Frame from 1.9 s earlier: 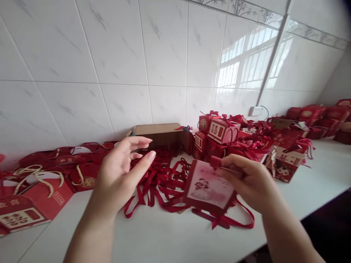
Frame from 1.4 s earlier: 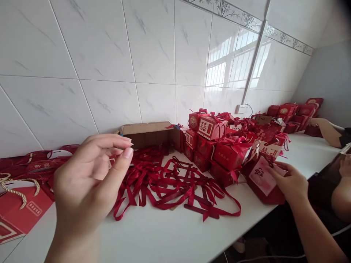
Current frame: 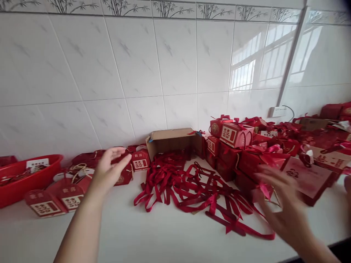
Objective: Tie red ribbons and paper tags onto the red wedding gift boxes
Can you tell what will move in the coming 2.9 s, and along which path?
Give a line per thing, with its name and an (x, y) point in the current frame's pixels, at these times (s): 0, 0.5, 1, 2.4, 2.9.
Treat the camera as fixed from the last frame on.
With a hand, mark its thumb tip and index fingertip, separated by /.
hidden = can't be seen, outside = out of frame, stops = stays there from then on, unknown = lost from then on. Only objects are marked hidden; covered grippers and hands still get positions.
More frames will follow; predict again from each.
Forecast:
red gift box with gold rope handles: (74, 194) (74, 194) (93, 187) (138, 172) (138, 172)
pile of red ribbons: (178, 186) (171, 179) (171, 172) (176, 169) (176, 169)
left hand: (129, 157)/(125, 152) (160, 193)/(156, 189) (103, 183)/(88, 178) (132, 161)/(129, 157) (129, 159)/(128, 156)

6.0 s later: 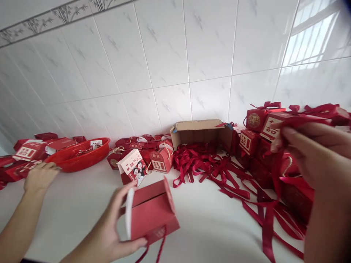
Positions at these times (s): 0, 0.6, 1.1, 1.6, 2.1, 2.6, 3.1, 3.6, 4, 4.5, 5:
red gift box with red cord handles: (152, 212) (191, 190) (191, 190) (191, 190) (191, 190) (191, 190) (192, 194) stops
red satin ribbon: (275, 175) (245, 186) (233, 180) (206, 153) (180, 156) (220, 182) (226, 184) (226, 184) (226, 186) (225, 183) (223, 184)
left hand: (143, 231)/(134, 185) (205, 159)/(211, 155) (206, 160)/(202, 173) (167, 149)/(154, 163) (177, 150)/(169, 163) (206, 171)/(195, 179) (196, 187)/(194, 185) (204, 193)/(207, 186) (203, 193)/(207, 184) (204, 194)/(205, 186) (202, 191)/(204, 185)
right hand: (273, 131)/(269, 134) (218, 163)/(231, 175) (218, 164)/(233, 175) (236, 152)/(241, 157) (227, 167)/(229, 164) (206, 167)/(214, 176) (210, 169)/(225, 173) (213, 175)/(227, 179) (215, 177)/(229, 181) (214, 175)/(227, 179) (207, 174)/(224, 177)

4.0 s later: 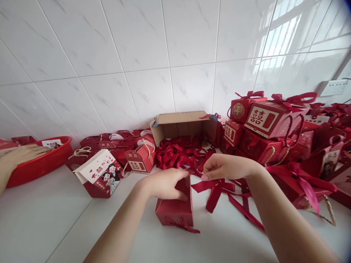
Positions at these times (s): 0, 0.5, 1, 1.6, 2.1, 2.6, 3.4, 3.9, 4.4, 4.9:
red gift box with red cord handles: (175, 206) (175, 204) (174, 205) (172, 203) (175, 202) (176, 203) (177, 207) (189, 212) stops
red satin ribbon: (214, 188) (213, 185) (211, 185) (200, 192) (222, 188) (195, 195) (195, 200) (189, 194) (179, 188) (186, 188)
left hand: (188, 199)/(192, 186) (190, 200)/(190, 188) (186, 197)/(189, 188) (171, 155)/(166, 166) (163, 184)/(160, 181) (167, 184)/(165, 180) (168, 183)/(166, 183) unknown
right hand: (201, 179)/(216, 182) (200, 177)/(215, 180) (193, 176)/(211, 177) (179, 171)/(182, 176) (233, 140)/(232, 157) (176, 182)/(186, 189) (172, 184)/(183, 192) (175, 187)/(184, 194) (220, 208)/(219, 219) (214, 199)/(209, 182)

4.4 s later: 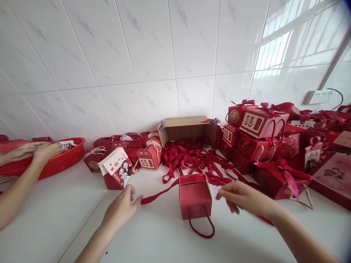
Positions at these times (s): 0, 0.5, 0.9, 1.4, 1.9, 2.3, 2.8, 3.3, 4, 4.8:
red satin ribbon: (184, 180) (191, 179) (192, 180) (193, 180) (192, 184) (192, 185) (191, 186) (192, 185) (188, 169) (188, 187)
left hand: (144, 197)/(137, 200) (171, 199)/(171, 192) (147, 173)/(149, 177) (147, 165)/(148, 162) (176, 143)/(176, 145) (175, 142)/(175, 140) (172, 138)/(174, 137) (173, 138)/(178, 141) (181, 151)/(181, 144) (141, 197)/(143, 197)
right hand: (218, 191)/(218, 202) (214, 186)/(210, 175) (226, 163)/(221, 162) (234, 156)/(228, 155) (209, 136)/(206, 140) (212, 135)/(205, 136) (212, 136)/(206, 137) (211, 136)/(205, 136) (195, 155)/(185, 159) (242, 186)/(249, 197)

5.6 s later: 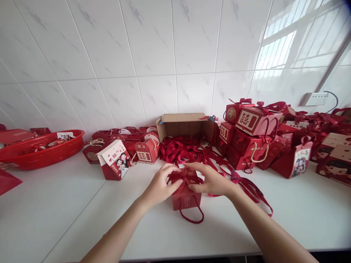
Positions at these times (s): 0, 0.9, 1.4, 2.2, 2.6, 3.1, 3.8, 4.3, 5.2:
red gift box with red cord handles: (186, 191) (187, 186) (186, 186) (187, 184) (187, 186) (186, 191) (185, 191) (185, 193) (183, 191)
red satin ribbon: (185, 177) (186, 175) (185, 175) (187, 175) (195, 166) (189, 170) (187, 172) (180, 175) (184, 169)
left hand: (180, 180)/(183, 173) (183, 176)/(184, 176) (183, 176)/(181, 172) (178, 175)/(171, 169) (188, 165)/(184, 154) (184, 164)/(179, 155) (181, 172)/(176, 176) (187, 163)/(188, 170) (183, 172)/(181, 173)
right hand: (190, 187)/(181, 165) (198, 174)/(206, 183) (195, 177)/(205, 183) (210, 167)/(219, 178) (203, 168)/(200, 169) (187, 173)/(190, 178) (186, 173)/(186, 178) (184, 175)/(183, 180) (186, 169)/(187, 168)

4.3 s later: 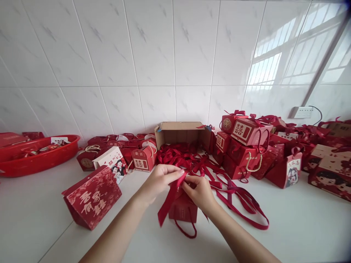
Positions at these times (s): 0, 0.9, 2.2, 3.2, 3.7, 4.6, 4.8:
red gift box with red cord handles: (184, 202) (182, 201) (182, 206) (185, 211) stops
red satin ribbon: (178, 184) (182, 178) (185, 187) (185, 201) stops
left hand: (186, 172)/(187, 179) (182, 181)/(179, 182) (181, 186)/(182, 186) (180, 188)/(184, 191) (179, 190)/(182, 188) (180, 199)/(177, 198) (181, 200)/(176, 199)
right hand: (183, 184)/(181, 189) (184, 178)/(185, 177) (186, 183)/(184, 192) (192, 190)/(182, 195) (191, 198)/(178, 202) stops

